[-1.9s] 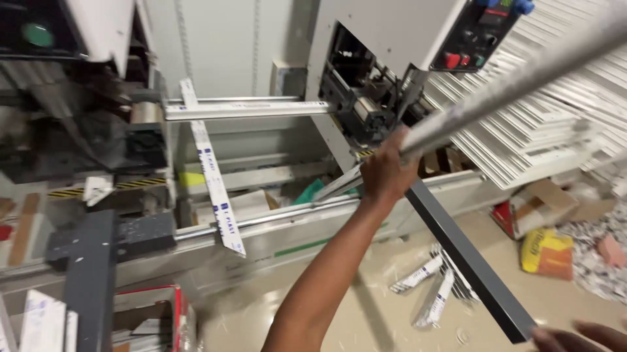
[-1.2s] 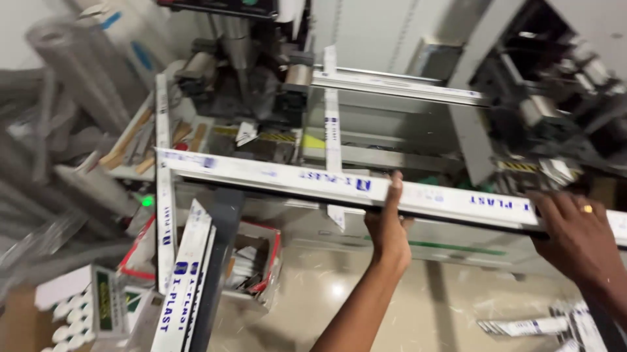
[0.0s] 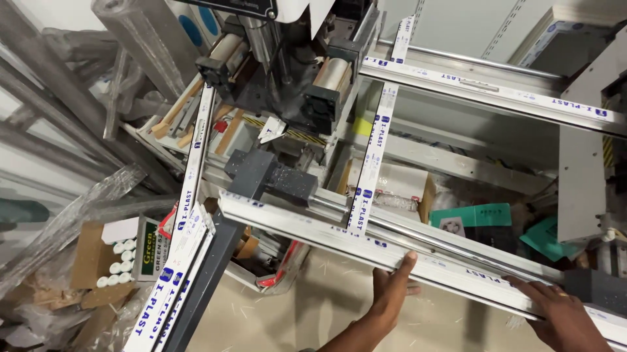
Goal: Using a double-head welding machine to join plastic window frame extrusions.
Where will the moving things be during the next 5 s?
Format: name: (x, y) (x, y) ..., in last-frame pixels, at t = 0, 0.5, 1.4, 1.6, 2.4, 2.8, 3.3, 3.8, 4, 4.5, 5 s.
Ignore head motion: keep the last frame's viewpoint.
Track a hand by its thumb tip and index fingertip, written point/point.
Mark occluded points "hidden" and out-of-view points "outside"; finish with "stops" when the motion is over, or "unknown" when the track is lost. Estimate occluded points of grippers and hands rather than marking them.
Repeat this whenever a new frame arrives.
long white I-PLAST PVC profile with mitred ends and black seal: (431, 273) (445, 252) (436, 251) (438, 248) (435, 249) (437, 249) (430, 246) stops
left hand: (411, 255)/(408, 257) (405, 261)/(400, 263) (375, 201)/(360, 204) (375, 200)/(362, 203) (372, 200)/(360, 206) (373, 201)/(362, 204) (374, 202)/(364, 204) (374, 201)/(363, 210) (374, 202)/(363, 210) (373, 200)/(362, 210) (373, 201)/(363, 205)
right hand: (531, 321)/(511, 276) (523, 293)/(521, 266) (524, 297)/(538, 274) (520, 296)/(538, 273) (514, 256)/(516, 276) (521, 261)/(520, 269) stops

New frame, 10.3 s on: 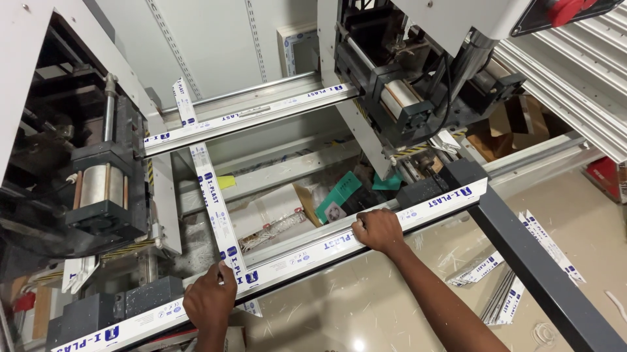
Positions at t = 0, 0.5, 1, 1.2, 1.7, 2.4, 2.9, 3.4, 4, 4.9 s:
right hand: (357, 223)/(360, 221) (358, 223)/(361, 222) (350, 209)/(361, 227) (344, 209)/(359, 224) (290, 237)/(303, 240) (260, 252)/(271, 248) (355, 199)/(363, 204) (411, 176)/(415, 175) (445, 165)/(447, 165) (393, 188)/(399, 183)

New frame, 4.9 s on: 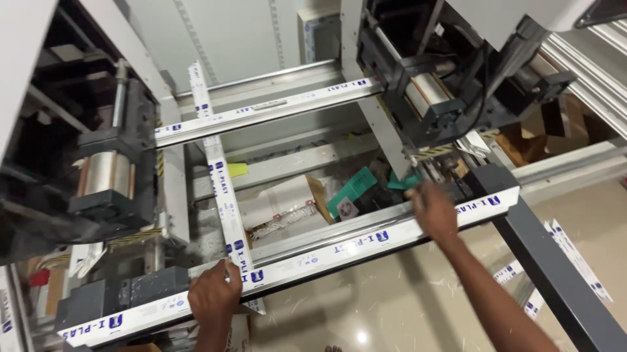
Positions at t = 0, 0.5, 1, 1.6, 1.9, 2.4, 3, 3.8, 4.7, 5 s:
left hand: (226, 260)/(226, 267) (226, 262)/(223, 272) (226, 263)/(225, 275) (242, 261)/(231, 274) (286, 267)/(261, 270) (287, 298)/(263, 265) (288, 277)/(264, 269) (288, 276)/(264, 269) (266, 262)/(253, 263) (233, 265)/(222, 257)
right hand: (415, 191)/(422, 185) (397, 198)/(407, 201) (398, 199)/(410, 199) (398, 200)/(410, 203) stops

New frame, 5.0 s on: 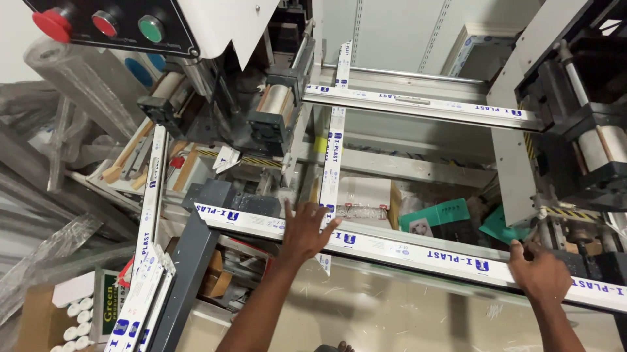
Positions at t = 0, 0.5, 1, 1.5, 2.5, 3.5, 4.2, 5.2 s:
left hand: (337, 219)/(325, 209) (325, 214)/(311, 208) (325, 213)/(310, 215) (324, 214)/(311, 217) (319, 214)/(310, 218) stops

